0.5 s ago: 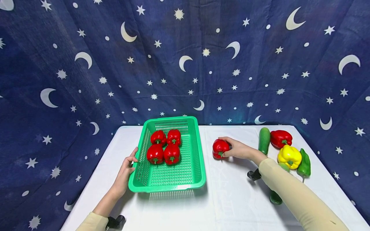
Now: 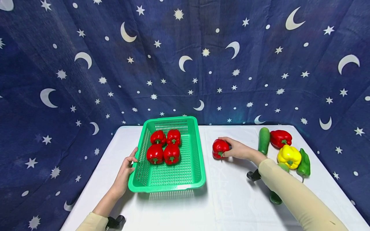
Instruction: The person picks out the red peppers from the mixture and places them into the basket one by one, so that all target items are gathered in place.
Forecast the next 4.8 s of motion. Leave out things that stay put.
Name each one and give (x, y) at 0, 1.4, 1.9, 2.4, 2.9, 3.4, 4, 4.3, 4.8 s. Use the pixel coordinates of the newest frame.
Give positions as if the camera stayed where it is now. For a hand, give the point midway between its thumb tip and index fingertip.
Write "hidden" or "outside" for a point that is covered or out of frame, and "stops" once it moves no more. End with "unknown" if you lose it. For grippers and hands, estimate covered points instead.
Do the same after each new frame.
red bell pepper: (220, 149) (200, 133) (179, 142) (161, 164) (155, 171) (154, 173) stops
right hand: (222, 147) (201, 132) (178, 143) (162, 163) (155, 172) (155, 173) (157, 172) (157, 173) (160, 168)

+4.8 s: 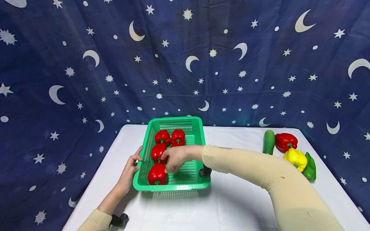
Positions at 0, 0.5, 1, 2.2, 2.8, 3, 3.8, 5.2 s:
right hand: (165, 167) (168, 158) (178, 148) (216, 135) (247, 129) (255, 128) (285, 129) (291, 138)

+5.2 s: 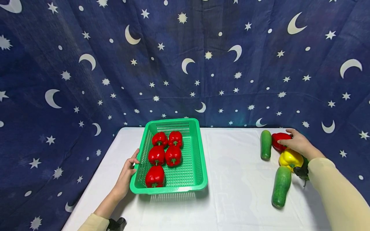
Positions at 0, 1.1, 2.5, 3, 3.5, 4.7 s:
red bell pepper: (281, 142) (281, 140) (281, 140) (280, 140) (282, 140) (277, 129)
right hand: (287, 137) (288, 137) (286, 139) (285, 139) (287, 139) (281, 127)

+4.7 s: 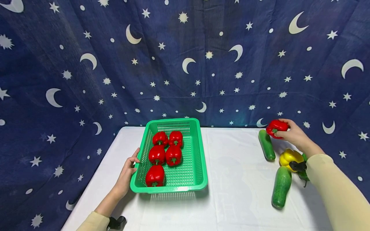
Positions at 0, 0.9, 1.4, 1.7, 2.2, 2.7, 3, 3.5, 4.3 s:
red bell pepper: (277, 129) (247, 130) (236, 132) (229, 134) (220, 135) (212, 138) (206, 140) (199, 144) (188, 150)
right hand: (281, 128) (251, 129) (239, 130) (231, 133) (223, 136) (214, 138) (208, 140) (201, 144) (189, 149)

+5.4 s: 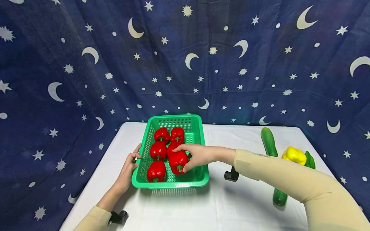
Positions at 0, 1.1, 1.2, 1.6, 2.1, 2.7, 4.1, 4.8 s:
red bell pepper: (179, 162) (177, 171) stops
right hand: (179, 162) (180, 172) (179, 172) (177, 173) (177, 173) (178, 173) (182, 161) (194, 155)

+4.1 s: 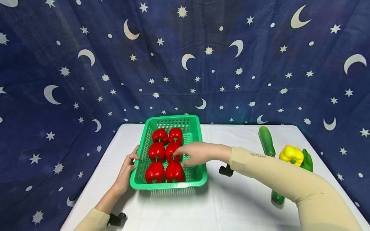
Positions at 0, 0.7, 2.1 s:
right hand: (180, 161) (191, 155) (236, 144)

